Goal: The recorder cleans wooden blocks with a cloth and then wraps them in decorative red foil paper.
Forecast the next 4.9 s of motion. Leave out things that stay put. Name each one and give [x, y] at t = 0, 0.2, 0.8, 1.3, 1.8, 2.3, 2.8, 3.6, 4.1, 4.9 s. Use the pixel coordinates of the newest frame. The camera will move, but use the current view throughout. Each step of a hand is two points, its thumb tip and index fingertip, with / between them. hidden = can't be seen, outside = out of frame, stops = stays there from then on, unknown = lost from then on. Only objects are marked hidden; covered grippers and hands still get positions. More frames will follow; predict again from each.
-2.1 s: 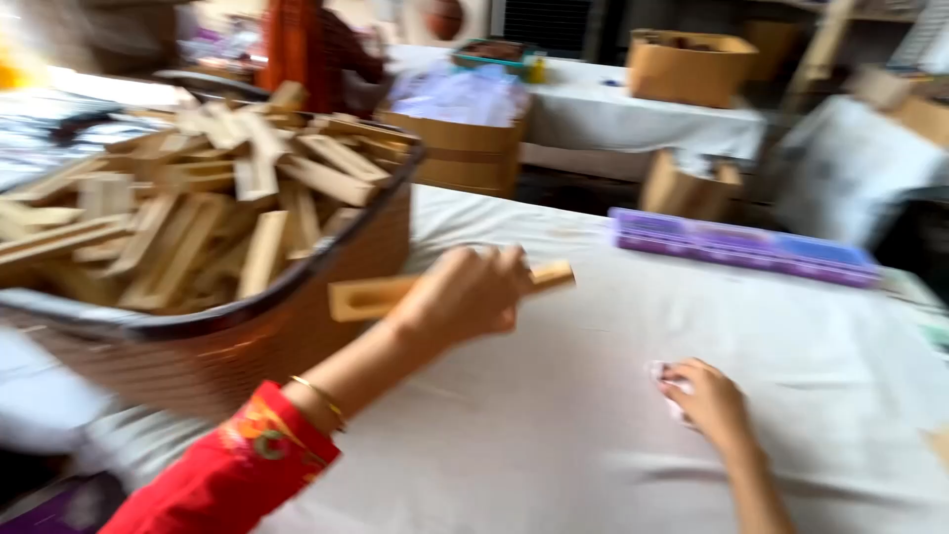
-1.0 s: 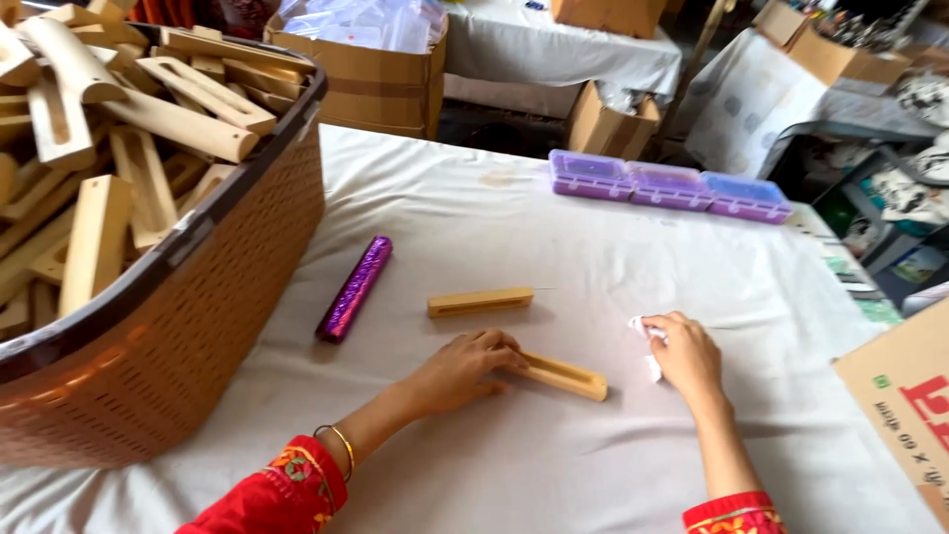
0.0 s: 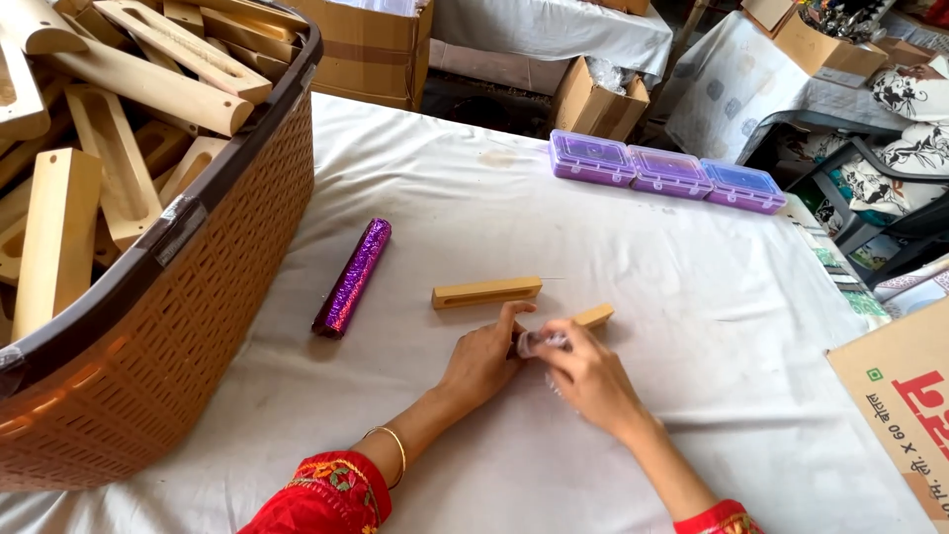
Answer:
small pale pink cloth: [543, 349] [603, 330] [613, 331] [610, 334] [613, 340] [551, 350] [637, 350] [595, 328] [593, 343] [590, 353]
left hand: [528, 357]/[527, 309] [529, 356]/[526, 308] [529, 356]/[527, 309] [530, 358]/[527, 311] [529, 360]/[527, 312] [517, 356]/[530, 318] [530, 349]/[524, 329] [536, 369]/[524, 342] stops
right hand: [559, 364]/[542, 347] [602, 345]/[579, 323] [622, 329]/[608, 318] [613, 337]/[600, 326] [613, 338]/[593, 326] [561, 359]/[546, 352] [638, 337]/[633, 326] [601, 338]/[591, 321] [600, 341]/[596, 329] [590, 356]/[576, 341]

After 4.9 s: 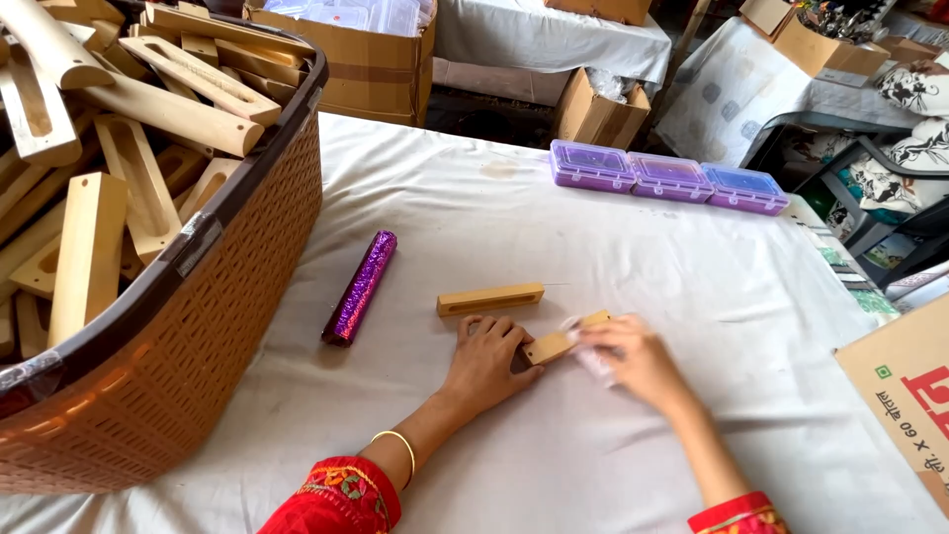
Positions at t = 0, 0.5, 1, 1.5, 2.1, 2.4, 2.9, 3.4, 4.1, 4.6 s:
small pale pink cloth: [592, 355] [594, 362] [602, 368] [602, 369] [603, 373] [604, 376] [613, 376] [620, 375] [547, 361] [534, 365]
left hand: [537, 371]/[525, 346] [536, 371]/[524, 346] [537, 369]/[525, 344] [536, 369]/[524, 345] [536, 370]/[524, 344] [535, 370]/[523, 346] [536, 372]/[524, 347] [533, 350]/[515, 329] [542, 363]/[524, 342] [530, 371]/[522, 341]
right hand: [591, 358]/[577, 343] [595, 355]/[578, 339] [595, 349]/[582, 335] [601, 348]/[590, 338] [604, 349]/[592, 341] [594, 353]/[578, 341] [602, 348]/[587, 337] [624, 386]/[611, 371] [579, 365]/[550, 352] [561, 375]/[541, 366]

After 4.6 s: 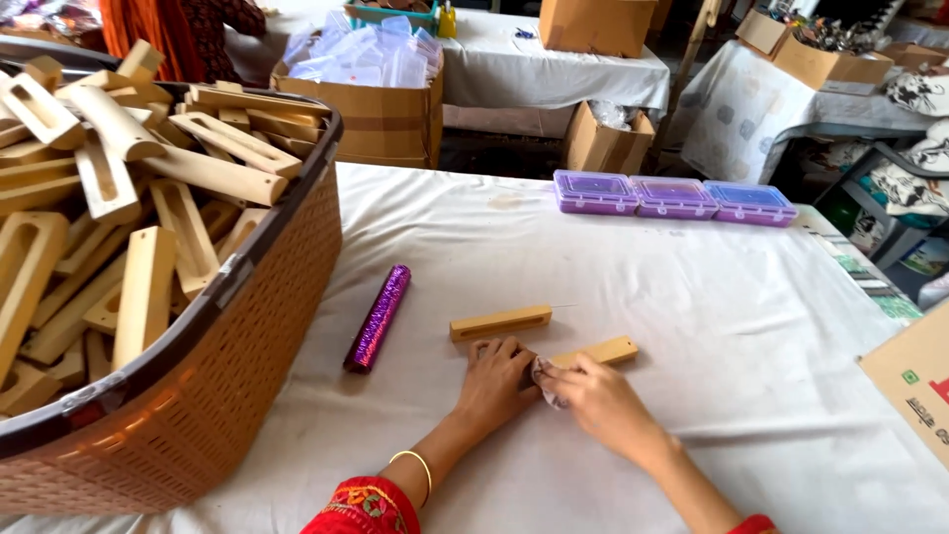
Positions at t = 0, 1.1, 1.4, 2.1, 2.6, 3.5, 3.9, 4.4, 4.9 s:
grooved wooden block: [587, 357] [574, 348] [572, 346] [579, 342] [580, 345] [576, 350] stops
small pale pink cloth: [547, 381] [598, 349] [617, 350] [582, 351] [650, 351] [607, 342] [611, 341] [616, 344] [604, 341]
left hand: [543, 387]/[534, 359] [535, 364]/[530, 344] [542, 370]/[537, 331] [542, 370]/[538, 339] [544, 372]/[537, 351] [547, 377]/[539, 314] [548, 377]/[540, 318] stops
right hand: [574, 390]/[553, 381] [612, 356]/[599, 330] [629, 362]/[605, 337] [601, 372]/[571, 347] [668, 359]/[653, 338] [615, 356]/[595, 337] [618, 356]/[595, 331] [624, 358]/[604, 332] [622, 354]/[605, 343]

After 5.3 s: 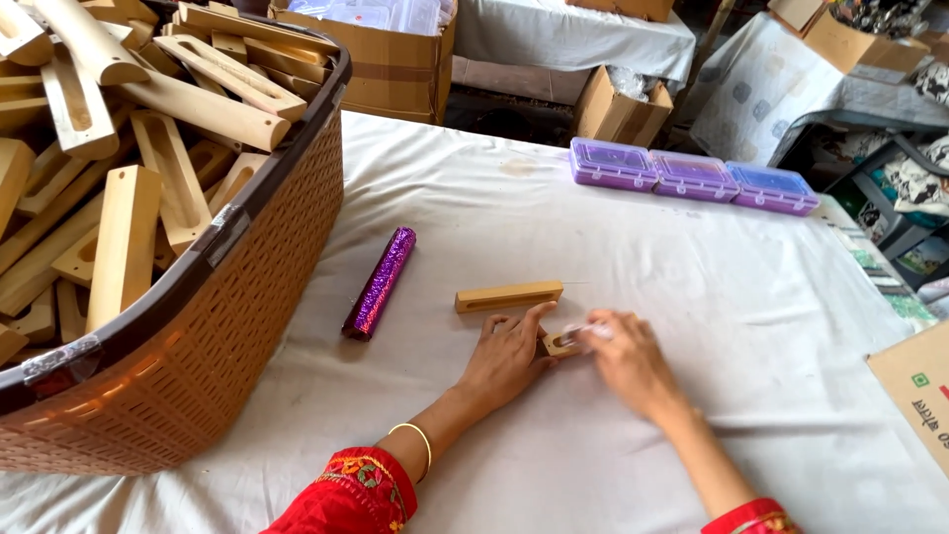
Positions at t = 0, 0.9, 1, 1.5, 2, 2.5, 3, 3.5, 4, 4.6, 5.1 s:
small pale pink cloth: [584, 335] [552, 347] [557, 343] [582, 336] [576, 337] [565, 339] [549, 345] stops
left hand: [555, 363]/[550, 304] [553, 364]/[551, 305] [550, 363]/[547, 301] [559, 359]/[543, 335] [543, 352]/[540, 308] stops
right hand: [597, 348]/[581, 333] [579, 362]/[554, 351] [588, 347]/[566, 346] [601, 346]/[574, 334] [594, 357]/[573, 347] [573, 355]/[557, 344] [565, 360]/[551, 353] [568, 356]/[549, 339] [582, 355]/[564, 342] [568, 358]/[551, 348] [574, 359]/[550, 341]

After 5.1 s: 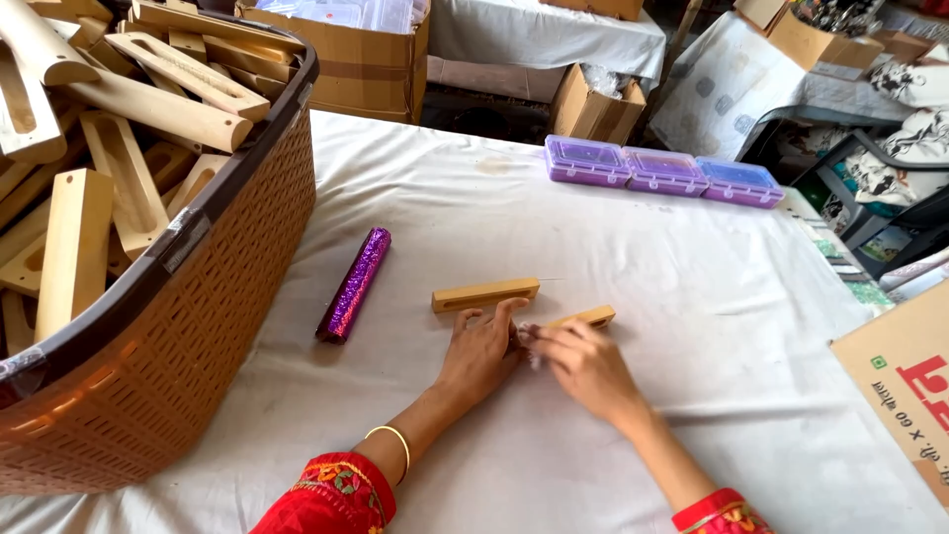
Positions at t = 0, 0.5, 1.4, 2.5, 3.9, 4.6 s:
small pale pink cloth: [531, 343] [631, 312] [602, 326] [584, 336] [622, 314] [582, 327]
left hand: [522, 354]/[521, 305] [540, 358]/[533, 343] [535, 369]/[523, 315] [536, 358]/[519, 340] [524, 346]/[524, 321] [536, 364]/[527, 311]
right hand: [554, 358]/[530, 342] [642, 313]/[630, 293] [609, 337]/[587, 316] [596, 348]/[578, 342] [632, 325]/[616, 311] [599, 335]/[584, 330]

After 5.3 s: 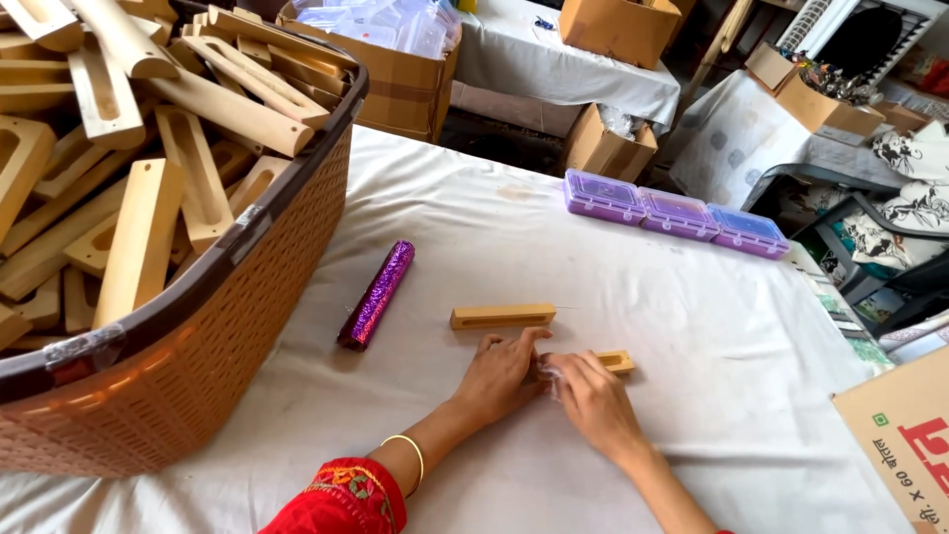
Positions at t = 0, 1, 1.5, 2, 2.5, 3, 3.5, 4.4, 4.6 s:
grooved wooden block: [584, 365] [585, 366] [579, 367] [584, 368] [585, 370] [584, 366] [591, 364] [571, 362] [567, 350]
small pale pink cloth: [550, 374] [634, 361] [600, 370] [638, 379] [593, 375] [585, 375] [553, 376] [605, 363] [608, 362]
left hand: [546, 387]/[546, 336] [549, 387]/[542, 332] [548, 389]/[540, 330] [546, 386]/[547, 357] [540, 367]/[537, 364] [553, 395]/[551, 341] [546, 394]/[552, 333] [536, 358]/[528, 348] [530, 336]/[517, 333]
right hand: [565, 378]/[555, 359] [640, 367]/[631, 350] [602, 374]/[595, 371] [635, 370]/[629, 361] [592, 374]/[582, 358] [592, 386]/[572, 368] [578, 399]/[553, 376] [586, 380]/[590, 338] [586, 385]/[588, 342]

